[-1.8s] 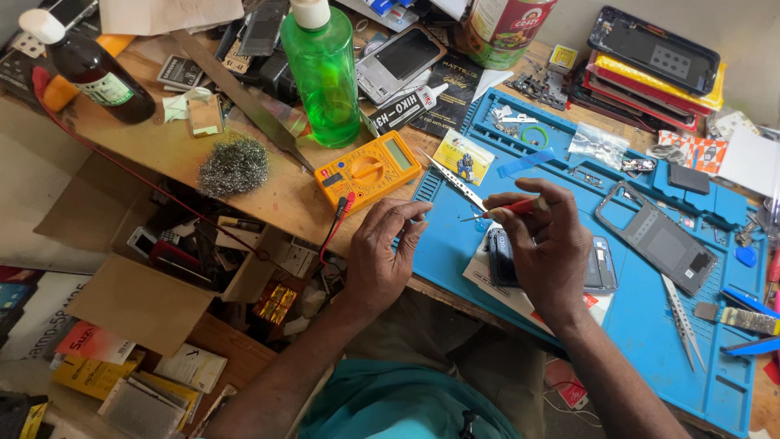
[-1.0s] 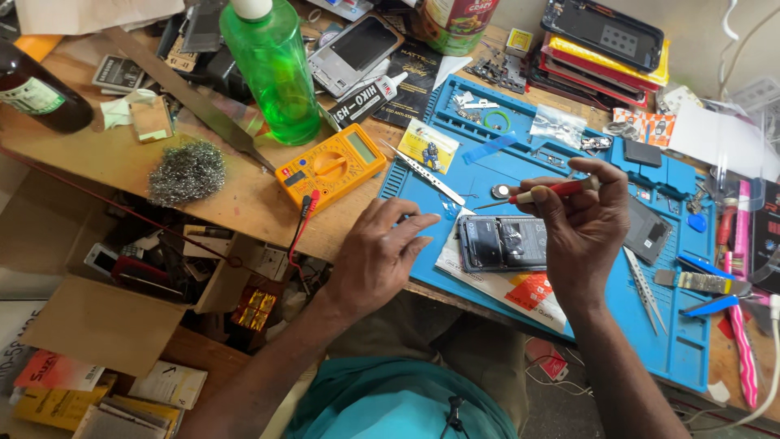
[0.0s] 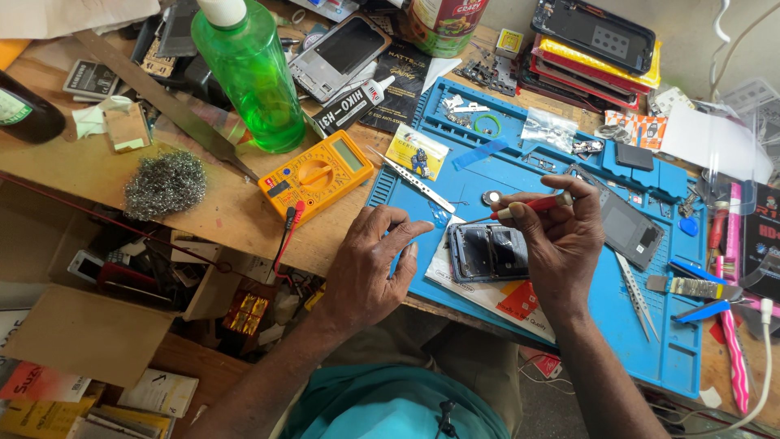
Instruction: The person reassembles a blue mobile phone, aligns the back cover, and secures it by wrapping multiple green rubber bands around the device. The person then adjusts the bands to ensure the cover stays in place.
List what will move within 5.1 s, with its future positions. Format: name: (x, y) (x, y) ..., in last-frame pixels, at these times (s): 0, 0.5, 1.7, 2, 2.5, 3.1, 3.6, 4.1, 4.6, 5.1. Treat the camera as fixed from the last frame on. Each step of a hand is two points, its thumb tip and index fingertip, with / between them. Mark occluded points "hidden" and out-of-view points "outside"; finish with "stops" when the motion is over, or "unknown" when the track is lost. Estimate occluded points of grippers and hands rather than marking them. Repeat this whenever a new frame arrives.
red precision screwdriver: (524, 207) (521, 208) (511, 212) (492, 203) (485, 202) (488, 203) (487, 204) (480, 199) (563, 193) (640, 302)
right hand: (517, 206)/(541, 181) (516, 207)/(542, 183) (505, 213)/(529, 181) (477, 213)/(481, 165) (469, 212)/(458, 165) (468, 205)/(483, 161) (469, 207)/(479, 161) (477, 205)/(466, 161) (563, 180)/(622, 132) (635, 243)/(669, 197)

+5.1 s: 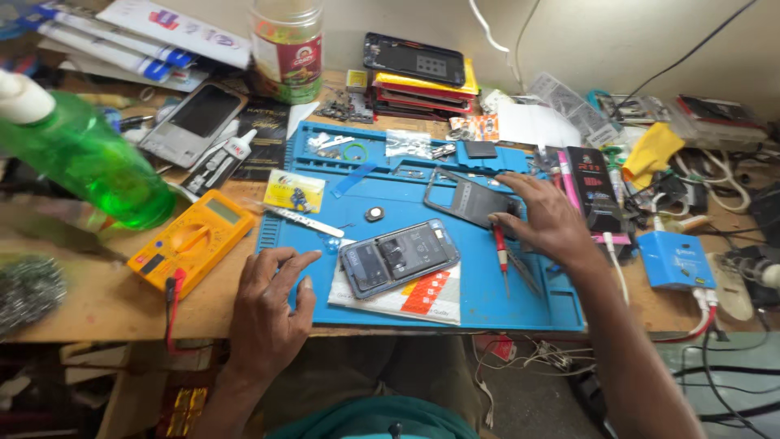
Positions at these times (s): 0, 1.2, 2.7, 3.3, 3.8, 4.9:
blue phone back cover with dark inner side: (473, 200) (309, 292) (311, 306) (312, 349) (297, 311) (181, 239)
left hand: (307, 282)/(315, 253) (271, 278)/(276, 225) (257, 263)/(312, 224) (250, 254)/(298, 216) (237, 232)/(280, 192) (151, 246)/(162, 201)
right hand: (493, 217)/(502, 175) (484, 192)/(481, 178) (353, 220)/(325, 197) (306, 244)/(288, 223) (326, 371)/(284, 335) (414, 220)/(409, 200)

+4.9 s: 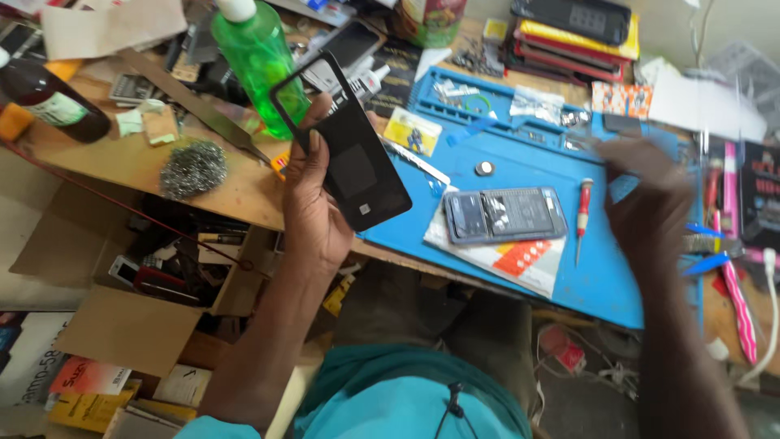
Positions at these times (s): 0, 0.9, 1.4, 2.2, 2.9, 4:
POCO smartphone: (505, 216) (505, 216) (505, 216) (504, 225) (504, 225) (481, 280)
blue phone back cover with dark inner side: (344, 144) (608, 174) (581, 199) (510, 225) (509, 226) (482, 285)
left hand: (317, 147)/(328, 112) (472, 261)/(477, 174) (444, 247)/(449, 159) (422, 242)/(451, 219) (422, 252)/(450, 231) (455, 268)/(467, 249)
right hand: (554, 179)/(557, 154) (619, 242)/(630, 196) (579, 247)/(609, 181) (521, 276)/(511, 217) (525, 269)/(511, 221) (497, 291)/(524, 236)

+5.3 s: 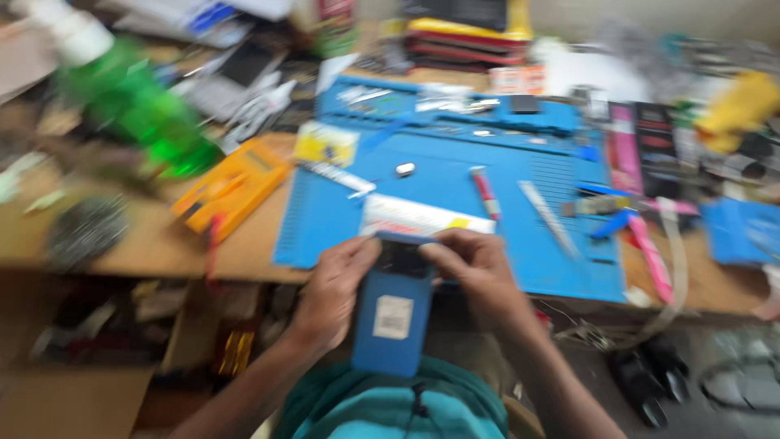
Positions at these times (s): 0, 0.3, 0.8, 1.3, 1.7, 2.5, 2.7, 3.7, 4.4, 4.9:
POCO smartphone: (394, 305) (415, 294) (325, 264) (321, 267) (378, 260) (418, 250) (414, 244) (390, 186) (407, 199) (408, 192)
blue phone back cover with dark inner side: (392, 310) (411, 298) (329, 267) (321, 273) (376, 265) (416, 256) (412, 250) (393, 189) (412, 200) (412, 191)
small silvery-white pry card: hidden hidden hidden hidden hidden (443, 197) (439, 190) (429, 232) (379, 227) (381, 201)
left hand: (374, 241)/(397, 248) (403, 273)/(419, 264) (314, 251)/(321, 223) (307, 260)/(309, 226) (368, 236)/(373, 216) (407, 228)/(415, 209) (408, 223)/(413, 203) (356, 179)/(403, 153) (323, 205)/(424, 174) (337, 210)/(417, 185)
right hand: (432, 251)/(425, 252) (481, 225)/(469, 219) (471, 177)/(468, 161) (668, 41)/(652, 60) (589, 121)/(591, 109) (452, 187)/(448, 179) (456, 183)/(448, 181) (442, 236)/(441, 232) (400, 232)/(400, 221) (395, 218)/(398, 211)

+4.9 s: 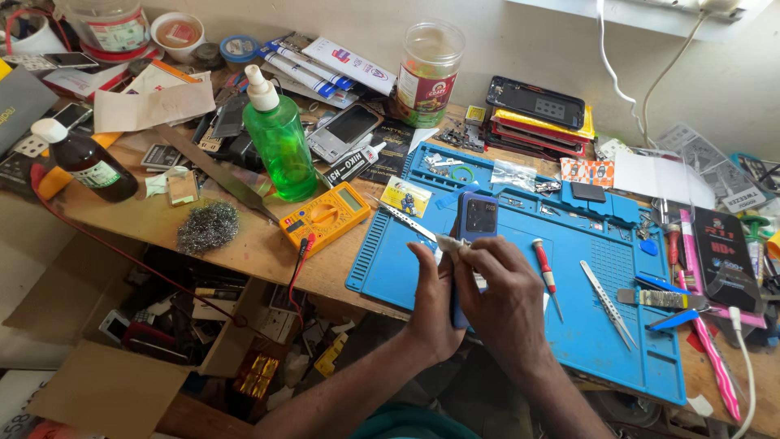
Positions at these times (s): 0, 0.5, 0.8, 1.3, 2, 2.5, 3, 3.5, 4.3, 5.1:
POCO smartphone: (474, 241) (472, 280) (475, 268) (479, 281) (493, 283) (497, 256) (491, 254) (485, 251) (480, 257) (474, 270)
blue phone back cover with dark inner side: (477, 243) (476, 285) (477, 273) (484, 284) (492, 288) (496, 261) (487, 259) (485, 256) (475, 262) (470, 274)
small silvery-white pry card: (450, 245) (463, 203) (486, 217) (479, 219) (512, 211) (517, 230) (521, 226) (502, 215) hidden hidden
left hand: (408, 247)/(481, 238) (440, 262)/(472, 242) (425, 243)/(480, 231) (457, 270)/(487, 258) (490, 283)/(503, 253) (498, 264)/(501, 243) (492, 251)/(496, 231) (489, 249)/(489, 229) (477, 201)/(484, 202) (510, 213)/(514, 224)
right hand: (460, 262)/(464, 256) (463, 210)/(471, 214) (514, 216)/(510, 204) (489, 225)/(487, 217) (524, 205)/(521, 197) (523, 229)/(519, 212) (535, 229)/(529, 213) (513, 218)/(508, 204) (566, 234)/(574, 201) (528, 240)/(521, 227)

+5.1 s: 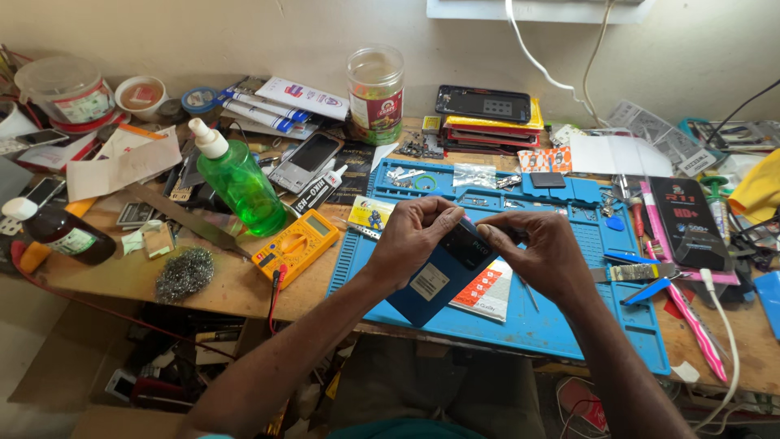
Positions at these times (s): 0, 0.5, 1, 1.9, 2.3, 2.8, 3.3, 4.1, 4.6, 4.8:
POCO smartphone: (439, 271) (437, 275) (431, 277) (414, 272) (430, 275) (414, 262) (413, 273) (428, 270) (433, 280) (429, 279)
blue phone back cover with dark inner side: (435, 276) (433, 279) (427, 281) (409, 273) (426, 278) (411, 264) (411, 276) (424, 272) (430, 280) (426, 280)
small silvery-white pry card: hidden hidden hidden hidden hidden hidden hidden (507, 229) (462, 286) (457, 285)
left hand: (460, 211)/(467, 221) (464, 216)/(467, 227) (465, 222)/(466, 232) (466, 243)/(469, 248) (458, 269)/(461, 244) (419, 293)/(438, 244) (422, 305)/(433, 250) (427, 300)/(452, 251) (433, 311)/(459, 272) (428, 312)/(454, 273)
right hand: (484, 233)/(477, 222) (480, 239)/(475, 230) (474, 238)/(473, 239) (480, 239)/(477, 217) (517, 239)/(511, 224) (480, 318)/(475, 274) (491, 251)/(484, 234) (515, 239)/(513, 225) (473, 299)/(471, 285) (466, 292)/(468, 289)

